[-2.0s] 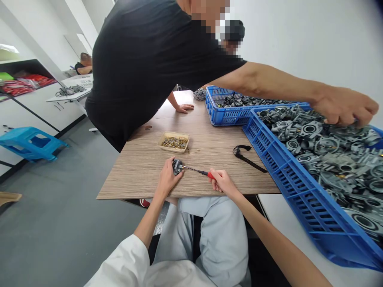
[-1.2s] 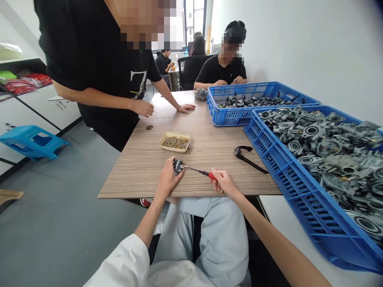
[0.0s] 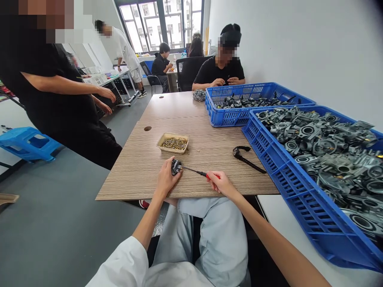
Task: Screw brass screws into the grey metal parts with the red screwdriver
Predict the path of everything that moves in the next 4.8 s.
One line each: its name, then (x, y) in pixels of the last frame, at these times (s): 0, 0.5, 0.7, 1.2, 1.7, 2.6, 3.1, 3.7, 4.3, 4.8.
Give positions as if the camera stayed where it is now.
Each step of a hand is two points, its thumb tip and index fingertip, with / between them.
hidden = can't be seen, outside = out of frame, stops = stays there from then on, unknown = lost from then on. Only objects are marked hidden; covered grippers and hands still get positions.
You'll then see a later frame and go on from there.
right hand: (207, 172)/(208, 182) (207, 172)/(207, 182) (207, 174)/(208, 183) (205, 177)/(207, 184) (205, 179)/(207, 181) (205, 179)/(205, 179) (206, 177)/(205, 183) (205, 180)/(205, 182) (205, 175)/(206, 177) (207, 171)/(208, 179)

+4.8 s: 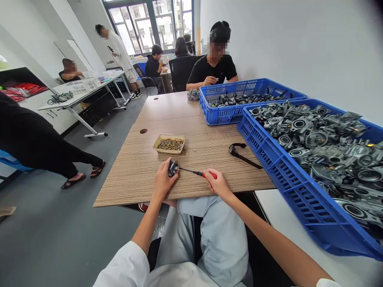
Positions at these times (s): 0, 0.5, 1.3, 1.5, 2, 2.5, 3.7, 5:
red-handled screwdriver: (199, 174) (198, 174) (199, 173) (199, 173) (202, 170) (202, 170) (207, 168) (206, 170)
grey metal part: (173, 168) (172, 168) (173, 168) (172, 167) (170, 165) (162, 164) (183, 168) (183, 168)
left hand: (176, 171)/(172, 157) (175, 171)/(171, 156) (176, 171)/(171, 157) (176, 170)/(171, 157) (175, 166)/(168, 158) (160, 162)/(161, 161) (172, 148)/(173, 148) unknown
right hand: (204, 170)/(205, 178) (201, 176)/(203, 177) (204, 173)/(209, 175) (204, 173)/(209, 177) (209, 168)/(212, 174) (209, 168)/(212, 174) (214, 165)/(215, 171) (213, 165)/(214, 171)

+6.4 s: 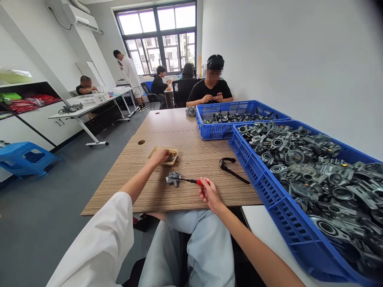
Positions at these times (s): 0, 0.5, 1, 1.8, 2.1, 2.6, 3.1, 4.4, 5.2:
brass screw: hidden hidden hidden (158, 182) (167, 184) (174, 181) (174, 180) (177, 178) hidden

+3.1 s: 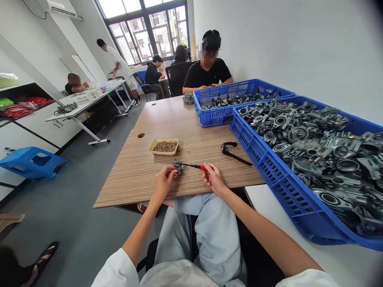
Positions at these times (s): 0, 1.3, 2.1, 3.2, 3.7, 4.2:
left hand: (176, 170)/(176, 170) (180, 168)/(178, 168) (178, 164)/(177, 158) stops
right hand: (203, 163)/(206, 169) (204, 163)/(207, 169) (203, 165)/(206, 167) (202, 172)/(203, 168) stops

